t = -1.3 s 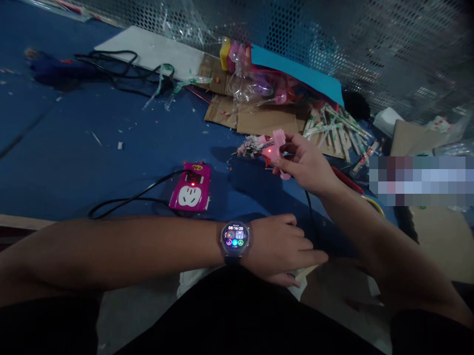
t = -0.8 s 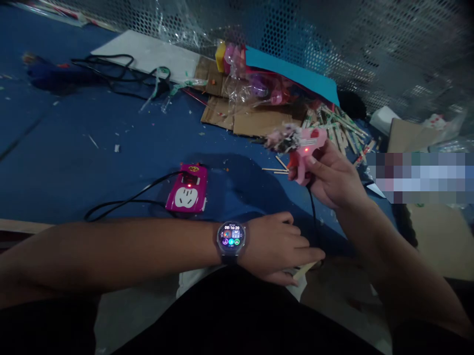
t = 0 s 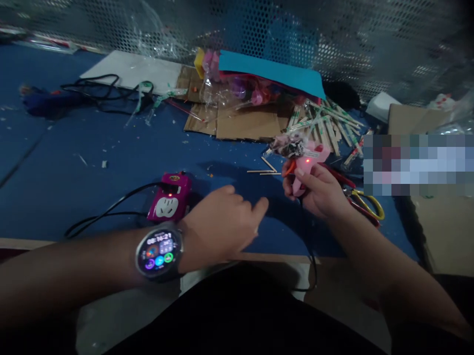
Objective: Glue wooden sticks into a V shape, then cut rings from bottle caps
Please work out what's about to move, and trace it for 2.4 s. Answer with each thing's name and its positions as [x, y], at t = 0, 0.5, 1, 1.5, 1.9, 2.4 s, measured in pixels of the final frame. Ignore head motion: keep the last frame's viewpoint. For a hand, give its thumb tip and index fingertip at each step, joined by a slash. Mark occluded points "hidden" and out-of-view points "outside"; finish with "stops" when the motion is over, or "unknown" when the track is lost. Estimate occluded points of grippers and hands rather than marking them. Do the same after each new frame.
pink hot glue gun: [304, 157] [300, 160] [304, 164] [302, 174] stops
left hand: [255, 229]/[261, 203] [245, 207]/[244, 182] [248, 210]/[253, 176] [269, 213]/[267, 178] [269, 209]/[268, 177] [262, 206]/[268, 178]
right hand: [293, 170]/[288, 168] [293, 196]/[287, 172] [291, 182]/[289, 174] [271, 199]/[278, 183] [272, 198]/[281, 182] [277, 187]/[279, 182]

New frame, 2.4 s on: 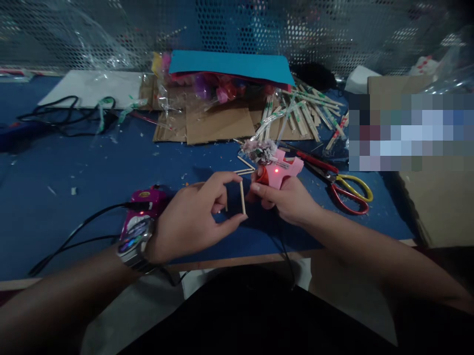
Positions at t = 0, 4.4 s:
short wooden stick: [242, 197] [213, 171]
left hand: [237, 210]/[238, 180] [223, 197]/[208, 148]

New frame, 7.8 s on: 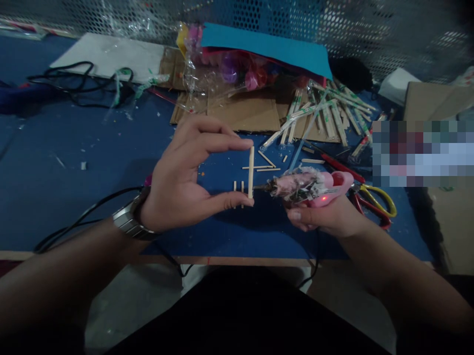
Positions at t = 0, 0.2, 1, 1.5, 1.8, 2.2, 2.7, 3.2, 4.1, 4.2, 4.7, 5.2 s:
pink hot glue gun: [313, 186] [313, 186] [314, 186] [315, 185] [316, 185] [316, 184] [317, 183] [317, 183] [319, 182] [320, 182] [321, 180] [324, 179]
short wooden stick: [251, 173] [252, 173] [253, 177] [253, 179] [253, 178] [254, 180] [255, 182] [255, 183] [256, 187] [256, 187] [258, 190] [258, 192]
left hand: [255, 200]/[250, 143] [255, 204]/[252, 144] [257, 208]/[253, 150] [257, 212]/[259, 152] [259, 209]/[259, 152] [256, 211]/[255, 152] [259, 211]/[261, 155] [257, 212]/[260, 156] [257, 218]/[259, 160] [258, 218]/[260, 161] [261, 221]/[263, 165] [262, 226]/[268, 169]
right hand: [285, 215]/[297, 215] [285, 215]/[288, 209] [286, 213]/[284, 205] [287, 214]/[277, 197] [285, 214]/[281, 202] [286, 213]/[280, 202] [286, 212]/[286, 203] [288, 211]/[275, 193] [290, 211]/[276, 189] [289, 211]/[278, 191] [290, 208]/[279, 194] [292, 207]/[278, 183]

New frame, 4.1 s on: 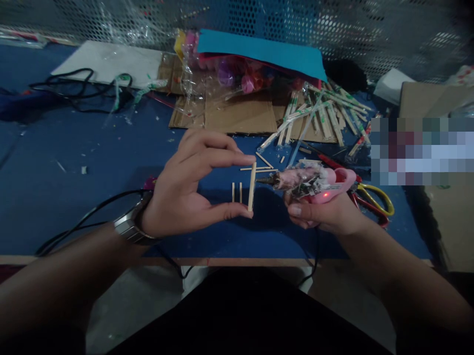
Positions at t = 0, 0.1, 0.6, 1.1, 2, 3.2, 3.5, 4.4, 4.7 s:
pink hot glue gun: [315, 181] [315, 182] [317, 180] [319, 179] [319, 177] [321, 178] [315, 186] [240, 173] [237, 177]
short wooden stick: [252, 187] [252, 187] [253, 191] [254, 193] [254, 193] [254, 192] [251, 186] [136, 98] [132, 100]
short wooden stick: [241, 195] [241, 195] [241, 195] [241, 195] [241, 195] [241, 195] [241, 195] [226, 198] [226, 202]
left hand: [253, 219]/[254, 162] [254, 218]/[255, 162] [257, 221]/[258, 166] [258, 226]/[262, 170] [259, 229]/[266, 171] [257, 227]/[263, 168] [256, 218]/[259, 160] [185, 178]/[113, 57] [187, 166]/[108, 56]
right hand: [286, 211]/[273, 190] [286, 211]/[275, 192] [287, 208]/[276, 194] [289, 207]/[275, 184] [290, 206]/[287, 194] [292, 208]/[298, 202] [293, 216]/[296, 211] [234, 207]/[241, 175] [237, 211]/[241, 177]

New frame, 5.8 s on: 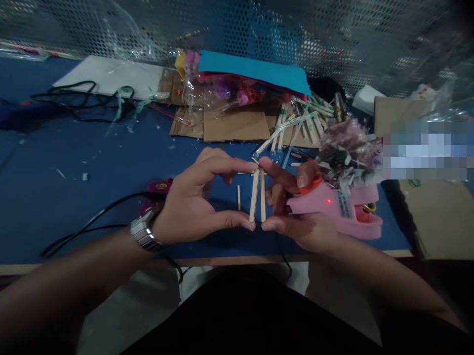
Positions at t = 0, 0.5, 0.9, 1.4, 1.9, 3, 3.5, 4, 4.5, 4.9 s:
pink hot glue gun: [341, 192] [339, 194] [338, 196] [333, 194] [329, 194] [327, 196] [332, 196] [327, 196] stops
short wooden stick: [263, 195] [261, 196] [260, 195] [258, 196] stops
left hand: [256, 235]/[257, 169] [257, 232]/[261, 170] [258, 232]/[260, 172] [260, 232]/[259, 174] [263, 234]/[258, 180] [256, 216]/[250, 179] [260, 218]/[253, 180] [261, 221]/[257, 187] [263, 223]/[259, 187] [261, 217]/[260, 186]
right hand: [262, 224]/[291, 193] [258, 223]/[276, 199] [255, 221]/[258, 198] [253, 223]/[257, 197] [253, 224]/[259, 188] [255, 224]/[266, 194] [257, 221]/[259, 199] [254, 221]/[258, 195] [256, 221]/[264, 198] [255, 221]/[267, 204]

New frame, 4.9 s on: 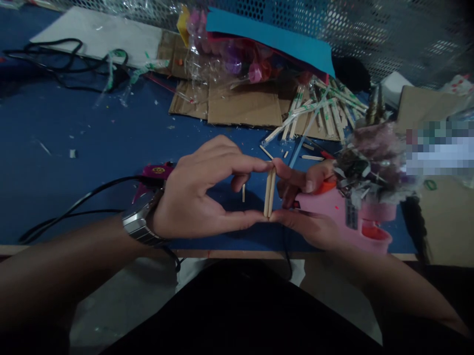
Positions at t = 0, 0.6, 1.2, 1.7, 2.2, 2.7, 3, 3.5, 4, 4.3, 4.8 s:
pink hot glue gun: [355, 197] [360, 199] [356, 198] [355, 199] [361, 197] [356, 194] [332, 192] [327, 191] [323, 190] [332, 184] [344, 179]
left hand: [274, 215]/[279, 179] [273, 219]/[273, 177] [276, 212]/[274, 178] [273, 213]/[274, 176] [266, 213]/[268, 166] [269, 203]/[276, 165] [263, 198]/[277, 168] [261, 193]/[282, 162] [264, 200]/[279, 166] [268, 209]/[283, 185] [270, 211]/[288, 181]
right hand: [265, 218]/[279, 199] [262, 217]/[290, 197] [261, 214]/[299, 200] [263, 212]/[303, 204] [268, 210]/[302, 200] [274, 196]/[305, 192] [265, 205]/[294, 192] [263, 205]/[290, 193] [266, 205]/[289, 192] [278, 191]/[294, 185] [283, 183]/[301, 181]

